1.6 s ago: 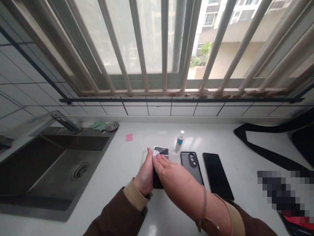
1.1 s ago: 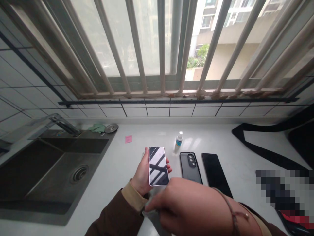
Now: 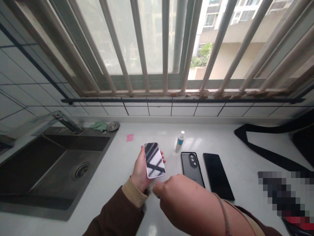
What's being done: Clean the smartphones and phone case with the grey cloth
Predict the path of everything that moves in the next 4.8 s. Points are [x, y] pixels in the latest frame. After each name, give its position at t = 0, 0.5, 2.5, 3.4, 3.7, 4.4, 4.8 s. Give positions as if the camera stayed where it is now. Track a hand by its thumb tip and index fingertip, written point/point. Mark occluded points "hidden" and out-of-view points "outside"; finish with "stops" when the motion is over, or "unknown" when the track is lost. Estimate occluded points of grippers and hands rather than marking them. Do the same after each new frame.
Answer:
pink smartphone: [155, 160] [160, 170] [147, 156] [151, 157] [159, 183] [156, 168] [157, 171]
grey cloth: [153, 190] [160, 148] [147, 188] [158, 177] [165, 145] [178, 146] [171, 149]
left hand: [145, 146]/[159, 148] [156, 148]/[168, 147] [136, 145]/[151, 143] [143, 144]/[158, 144] [160, 153]/[176, 175] [153, 146]/[170, 156] [155, 147]/[170, 159]
right hand: [166, 199]/[157, 200] [170, 155]/[158, 144] [162, 194]/[146, 191] [164, 173]/[151, 170] [171, 149]/[161, 143] [181, 140]/[171, 142] [172, 147]/[162, 146]

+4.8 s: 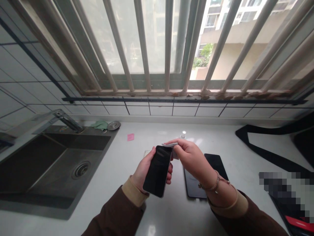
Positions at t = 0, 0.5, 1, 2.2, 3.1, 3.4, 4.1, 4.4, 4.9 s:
pink smartphone: [158, 171] [158, 166] [150, 158] [132, 153] [164, 180] [162, 179] [157, 170] [158, 164] [153, 151]
grey cloth: [172, 149] [165, 145] [160, 153] [153, 182] [165, 152] [162, 153] [155, 163] [167, 150] hidden
left hand: [156, 147]/[172, 159] [153, 146]/[167, 152] [138, 146]/[153, 144] [118, 148]/[131, 142] [163, 153]/[178, 177] [154, 149]/[174, 168] [158, 148]/[168, 153] [154, 145]/[163, 149] [155, 146]/[157, 152]
right hand: [173, 146]/[164, 146] [169, 149]/[161, 143] [163, 156]/[154, 151] [153, 175]/[148, 178] [171, 155]/[163, 152] [170, 156]/[161, 154] [162, 173]/[151, 173] [172, 155]/[163, 149] [162, 176]/[147, 161]

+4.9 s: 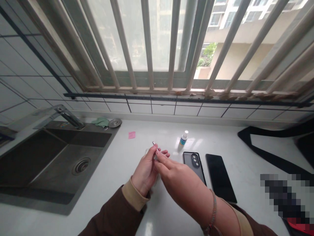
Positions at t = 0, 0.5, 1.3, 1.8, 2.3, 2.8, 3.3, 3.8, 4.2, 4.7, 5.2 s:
pink smartphone: [156, 149] [147, 148] [143, 148] [151, 153] [154, 157] [160, 163] [156, 165] [154, 162] [157, 169] [150, 159] [151, 161]
grey cloth: hidden hidden hidden [171, 153] [163, 157] [177, 141] [171, 153] [163, 171] [163, 176] [162, 182] [163, 154]
left hand: [157, 145]/[159, 150] [140, 143]/[146, 146] [135, 144]/[151, 141] [139, 142]/[152, 136] [157, 145]/[154, 144] [158, 146]/[168, 147] [153, 144]/[169, 143] [150, 143]/[166, 143] [155, 147]/[171, 146] [144, 141]/[163, 139] [144, 142]/[165, 140]
right hand: [164, 175]/[149, 160] [168, 174]/[156, 160] [164, 166]/[152, 151] [175, 156]/[166, 149] [168, 161]/[157, 153] [180, 147]/[174, 134] [163, 164]/[152, 152] [172, 169]/[155, 160] [168, 166]/[152, 152] [169, 178]/[152, 171] [161, 172]/[149, 158]

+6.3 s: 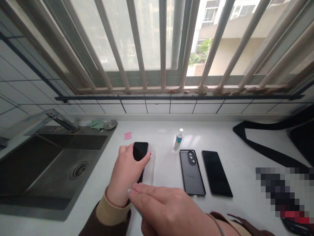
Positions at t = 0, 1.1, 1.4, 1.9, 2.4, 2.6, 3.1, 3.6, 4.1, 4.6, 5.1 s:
pink smartphone: [140, 159] [149, 153] [150, 153] [155, 148] [157, 146] [158, 147] [156, 157] stops
grey cloth: [130, 191] hidden hidden [193, 155] [196, 157] [195, 158] [194, 158] [191, 165] [203, 152] [184, 160] [186, 157]
black-rimmed phone case: [192, 172] [192, 172] [192, 172] [192, 172] [192, 172] [192, 172] [192, 172] [186, 171] [186, 177] [190, 184] [189, 180]
left hand: [148, 153]/[140, 149] [154, 155]/[145, 154] [156, 156]/[147, 155] [159, 151]/[151, 150] [163, 149]/[153, 147] [165, 147]/[153, 145] [187, 171]/[182, 177] [189, 168]/[185, 159] [185, 174]/[186, 157] [182, 161]/[189, 154] [180, 159]/[192, 156]
right hand: [142, 213]/[127, 198] [142, 212]/[127, 199] [140, 213]/[127, 198] [199, 155]/[188, 149] [200, 159]/[194, 154] [199, 160]/[193, 156] [198, 161]/[191, 155] [197, 162]/[188, 156] [207, 153]/[202, 149] [192, 166]/[181, 156] [192, 168]/[182, 165]

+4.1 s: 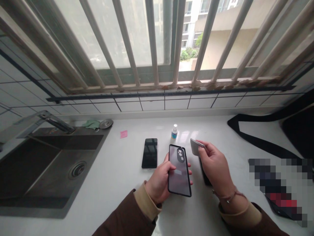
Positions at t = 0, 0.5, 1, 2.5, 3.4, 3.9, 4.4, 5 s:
grey cloth: [196, 146] [177, 155] [178, 152] [177, 157] [194, 148] [171, 167] [184, 157] [179, 165]
black-rimmed phone case: [179, 170] [182, 177] [181, 173] [181, 178] [175, 170] [171, 163] [176, 168] [181, 175]
left hand: [177, 168]/[179, 152] [174, 156]/[182, 149] [172, 154]/[184, 151] [176, 156]/[181, 149] [171, 153]/[177, 152] [165, 149]/[170, 147] unknown
right hand: [199, 147]/[195, 143] [184, 160]/[174, 151] [184, 162]/[174, 159] [184, 161]/[176, 156] [195, 147]/[192, 146] [178, 171]/[168, 168] [188, 154]/[182, 152] [182, 164]/[175, 150]

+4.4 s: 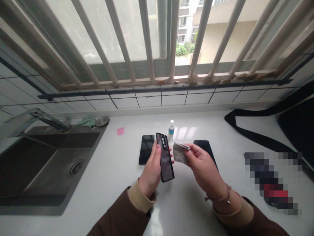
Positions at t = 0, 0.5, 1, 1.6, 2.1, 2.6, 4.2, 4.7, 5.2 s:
grey cloth: [181, 153] [175, 160] [170, 167] [172, 171] [177, 147] [170, 159] [182, 156] [182, 158] [181, 159]
black-rimmed phone case: [172, 164] [177, 170] [163, 154] [162, 150] [176, 167] hidden [174, 155] [174, 155] [172, 151]
right hand: [184, 149]/[179, 148] [179, 159]/[172, 145] [171, 169]/[160, 161] [172, 167]/[165, 165] [185, 155]/[177, 144] [178, 166]/[167, 159] [183, 154]/[178, 154] stops

